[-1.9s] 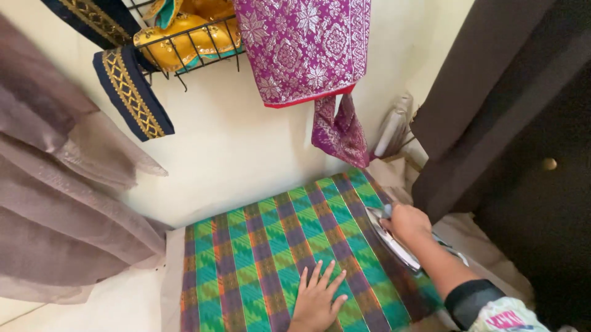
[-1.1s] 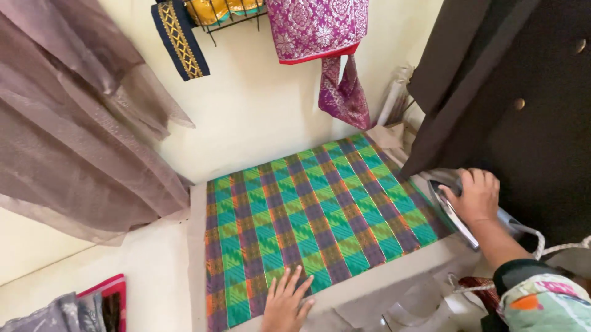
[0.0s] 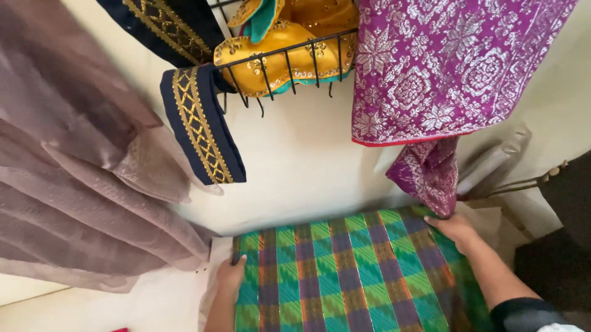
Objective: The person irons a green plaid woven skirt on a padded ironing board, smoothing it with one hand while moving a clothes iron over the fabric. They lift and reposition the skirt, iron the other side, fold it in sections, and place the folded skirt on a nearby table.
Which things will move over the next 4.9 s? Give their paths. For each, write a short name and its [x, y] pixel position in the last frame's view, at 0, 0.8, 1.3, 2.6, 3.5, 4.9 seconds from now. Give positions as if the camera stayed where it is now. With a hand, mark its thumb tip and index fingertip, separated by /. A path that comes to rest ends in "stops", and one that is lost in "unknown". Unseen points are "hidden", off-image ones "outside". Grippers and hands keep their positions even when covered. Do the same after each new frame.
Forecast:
green plaid woven skirt: [346, 277] outside outside outside outside outside
left hand: [243, 258]/[237, 263] outside outside outside/[217, 326] outside outside
right hand: [428, 219]/[436, 219] outside outside [504, 279]/[500, 268] outside outside

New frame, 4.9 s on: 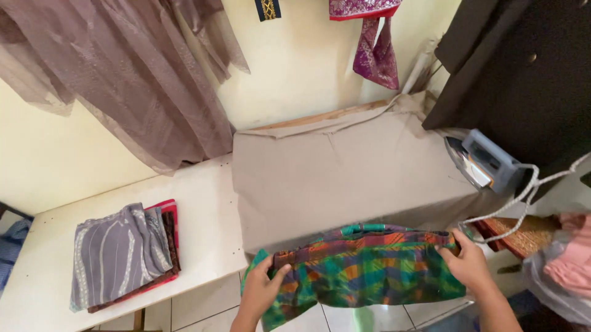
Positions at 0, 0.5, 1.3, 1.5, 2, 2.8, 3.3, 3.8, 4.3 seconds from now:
green plaid woven skirt: [360, 272] outside outside outside outside outside outside [352, 294] [358, 140]
left hand: [286, 269]/[285, 260] [264, 314]/[266, 299] [287, 325]/outside [341, 327]/outside outside [306, 323]/[297, 301] [283, 286]/[279, 279] [309, 207]/[305, 193] [316, 99]/[309, 89]
right hand: [441, 251]/[448, 235] [461, 292]/[457, 271] outside outside [366, 329]/[355, 310] [390, 262]/[392, 249] [382, 256]/[384, 250] [425, 198]/[413, 198] [375, 102]/[374, 102]

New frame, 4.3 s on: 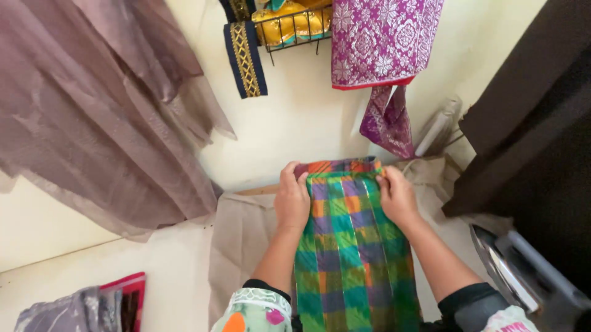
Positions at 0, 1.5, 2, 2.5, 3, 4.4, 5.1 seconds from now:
green plaid woven skirt: [351, 249] [337, 247] [339, 260] [339, 278] stops
blue-grey clothes iron: [525, 275] [525, 275] [525, 275] [525, 275] [515, 277] [332, 225] [344, 273]
left hand: [305, 174]/[297, 162] [293, 208]/[286, 197] [325, 291]/[320, 263] outside/[335, 317] [440, 331]/[442, 296] [349, 319]/[319, 294] outside/[323, 329]
right hand: [379, 178]/[377, 176] [350, 194]/[349, 182] [362, 286]/[358, 256] outside/[374, 309] [486, 263]/[505, 239] [303, 222]/[320, 217] [316, 256]/[334, 252]

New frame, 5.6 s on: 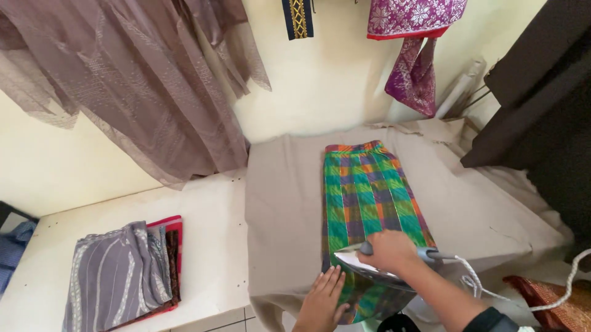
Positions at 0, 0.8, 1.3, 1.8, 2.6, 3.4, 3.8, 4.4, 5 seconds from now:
blue-grey clothes iron: [386, 261] [383, 192] [380, 177] [388, 204] [392, 248] [362, 179] [363, 184] [384, 236] [419, 227]
left hand: [347, 306]/[343, 274] [364, 274]/[353, 251] [374, 265]/[360, 237] [365, 264]/[359, 240] [353, 278]/[348, 256] [358, 227]/[351, 209] [358, 228]/[351, 211] [355, 255]/[342, 229] [352, 256]/[344, 232]
right hand: [362, 255]/[379, 250] [358, 185]/[370, 175] [355, 166]/[370, 163] [369, 198]/[378, 195] [364, 240]/[384, 234] [337, 167]/[352, 165] [341, 174]/[354, 172] [359, 228]/[376, 225] [396, 205]/[411, 206]

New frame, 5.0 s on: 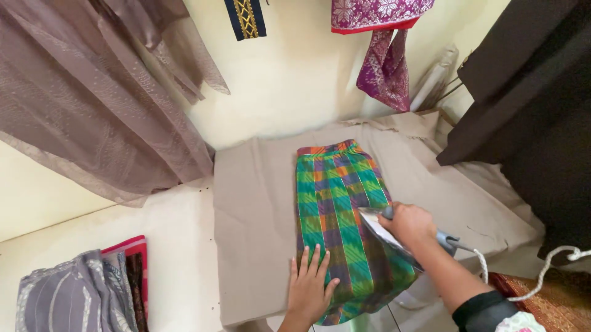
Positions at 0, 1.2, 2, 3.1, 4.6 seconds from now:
green plaid woven skirt: [346, 226] [350, 231] [357, 257] [342, 209] [331, 176]
blue-grey clothes iron: [406, 237] [452, 213] stops
left hand: [337, 279]/[326, 252] [311, 296]/[296, 286] [300, 261]/[297, 258] [302, 199]/[297, 212] [323, 170]/[312, 158]
right hand: [381, 218]/[397, 217] [412, 266]/[420, 266] [413, 228]/[415, 230] [369, 184]/[373, 191] [327, 165]/[332, 149]

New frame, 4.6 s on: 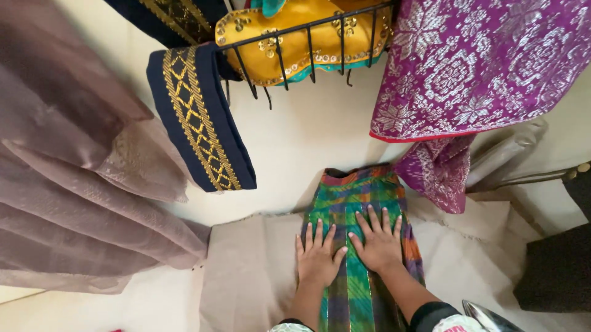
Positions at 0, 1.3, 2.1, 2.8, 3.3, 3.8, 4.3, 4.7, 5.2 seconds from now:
green plaid woven skirt: [356, 258] outside outside outside [363, 327] outside stops
blue-grey clothes iron: [489, 320] [489, 320] [489, 320] [489, 320] [489, 320] outside outside [400, 316] [393, 235]
left hand: [346, 249]/[332, 226] outside outside outside outside outside outside outside outside
right hand: [351, 237]/[361, 212] outside outside outside [410, 281]/[409, 264] [471, 321]/[486, 292] outside outside/[393, 328] [361, 238]/[382, 228]

